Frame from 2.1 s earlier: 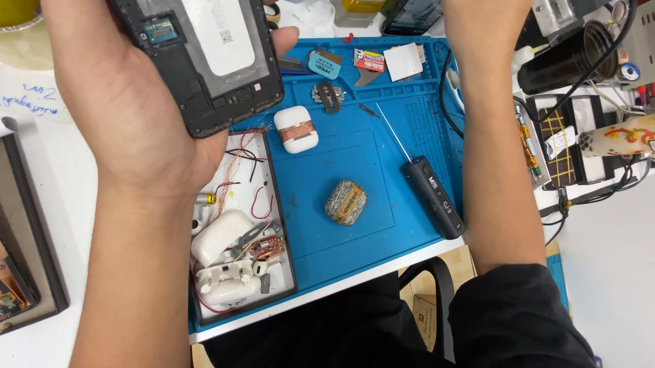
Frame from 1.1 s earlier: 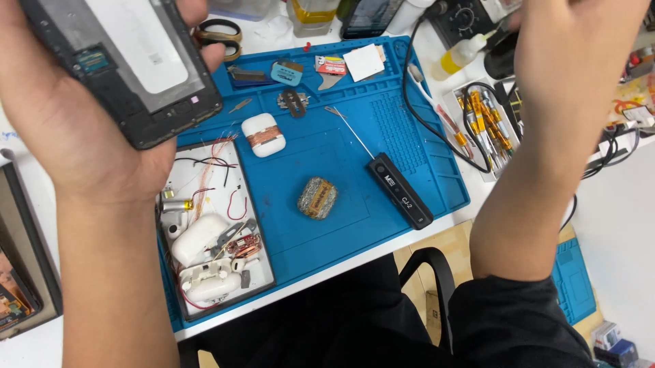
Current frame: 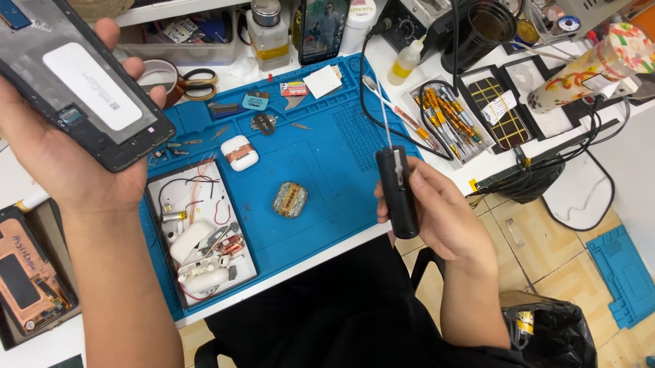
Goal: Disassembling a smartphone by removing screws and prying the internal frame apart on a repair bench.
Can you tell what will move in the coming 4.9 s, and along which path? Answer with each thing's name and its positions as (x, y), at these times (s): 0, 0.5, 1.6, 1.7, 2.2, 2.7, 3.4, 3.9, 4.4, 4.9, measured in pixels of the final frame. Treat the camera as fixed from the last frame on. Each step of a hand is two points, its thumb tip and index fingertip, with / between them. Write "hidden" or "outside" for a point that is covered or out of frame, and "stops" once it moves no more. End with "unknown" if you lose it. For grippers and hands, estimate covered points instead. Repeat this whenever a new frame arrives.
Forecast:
smartphone frame with white label: (77, 77) (50, 82) outside outside (5, 92) (10, 82) (8, 78) (318, 276) (426, 332) (428, 343)
black electric rotary tool with thin metal shaft: (397, 189) (363, 132) (217, 104) (230, 90) (300, 113) (299, 114) (241, 102) (495, 320) (523, 335) (525, 316)
left hand: (9, 80)/(89, 28) outside/(59, 20) outside outside outside outside outside/(4, 6) (275, 274)/(332, 214) (404, 323)/(432, 279) (404, 344)/(424, 279)
right hand: (411, 174)/(387, 168) (338, 140)/(353, 124) (219, 127)/(224, 112) (228, 116)/(228, 89) (299, 130)/(303, 103) (301, 136)/(295, 108) (242, 122)/(235, 92) (477, 305)/(468, 248) (509, 336)/(473, 286) (561, 305)/(475, 284)

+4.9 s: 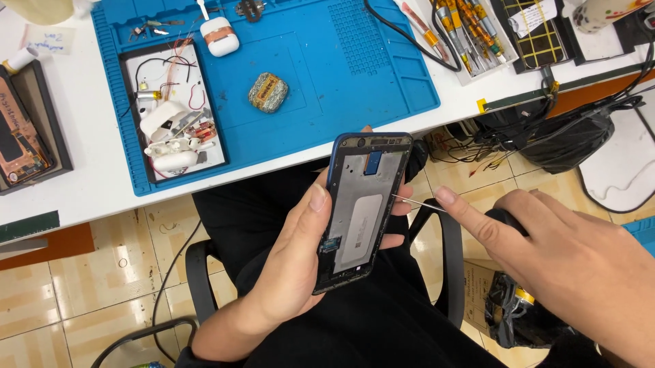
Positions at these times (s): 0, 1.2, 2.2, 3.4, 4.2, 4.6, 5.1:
smartphone frame with white label: (361, 211) (336, 212) (332, 208) (330, 207) (326, 203) stops
black electric rotary tool with thin metal shaft: (496, 225) (478, 249) (473, 251) (466, 253) stops
left hand: (323, 191)/(377, 156) (290, 197)/(355, 150) (286, 188)/(353, 151) (282, 185)/(352, 148) (276, 183)/(349, 143) stops
right hand: (546, 228)/(449, 192) (520, 259)/(422, 215) (511, 267)/(420, 220) (506, 268)/(416, 226) (503, 270)/(410, 229) stops

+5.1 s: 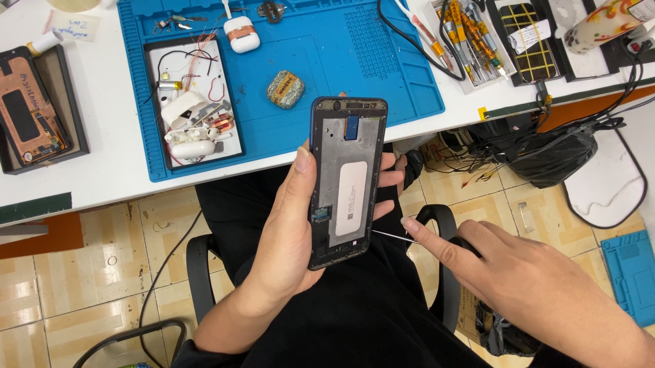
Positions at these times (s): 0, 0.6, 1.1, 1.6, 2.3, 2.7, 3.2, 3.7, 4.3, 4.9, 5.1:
smartphone frame with white label: (348, 182) (346, 177) (341, 176) (337, 174) (325, 167) (322, 163) (321, 158) (318, 153) (319, 147) stops
black electric rotary tool with thin metal shaft: (462, 247) (461, 247) (457, 248) (454, 249) (443, 254) (429, 262) (420, 269) (410, 268) (404, 269) (409, 266) (409, 266)
left hand: (305, 155)/(370, 134) (305, 151)/(367, 130) (303, 151)/(361, 127) (296, 151)/(358, 126) (285, 147)/(351, 124) (281, 146)/(346, 122) (278, 142)/(344, 120) (274, 139)/(340, 116) (273, 135)/(336, 110) stops
right hand: (499, 266)/(414, 222) (494, 264)/(412, 221) (480, 264)/(408, 221) (470, 265)/(403, 223) (445, 266)/(398, 226) (424, 270)/(392, 226) (411, 275)/(387, 226) (397, 275)/(380, 225) (386, 273)/(372, 223) (392, 267)/(379, 219) (391, 268)/(378, 220)

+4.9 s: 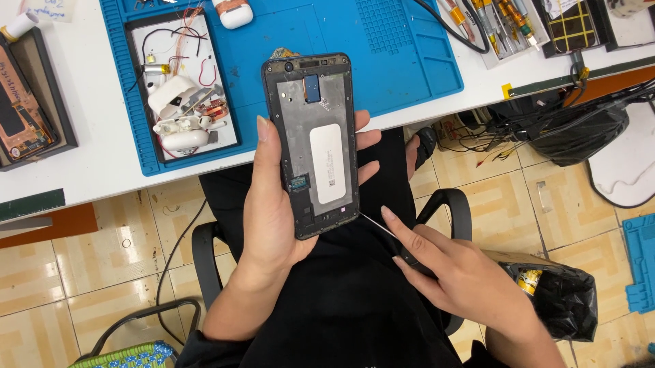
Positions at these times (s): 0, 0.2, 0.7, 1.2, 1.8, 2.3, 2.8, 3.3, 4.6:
smartphone frame with white label: (312, 145) (312, 143) (311, 144) (308, 140) (311, 141) (330, 82) (337, 74) (335, 79) (335, 79)
black electric rotary tool with thin metal shaft: (417, 263) (417, 263) (414, 264) (411, 263) (407, 262) (405, 224) (395, 231) (425, 189) outside
white earbud case with copper band: (233, 9) (233, 9) (233, 9) (233, 9) (233, 9) (233, 9) (233, 9) (230, 10) outside
left hand: (262, 128)/(337, 95) (262, 128)/(337, 95) (261, 128)/(336, 95) (257, 126)/(331, 92) (260, 121)/(337, 90) (332, 60)/(325, 30) (339, 62)/(311, 23) (242, 10)/outside outside
right hand: (398, 262)/(385, 213) (398, 263)/(384, 214) (395, 265)/(381, 214) (391, 264)/(379, 215) (388, 262)/(373, 214) (384, 225)/(380, 173) (374, 234)/(363, 184) (390, 180)/(378, 142) outside

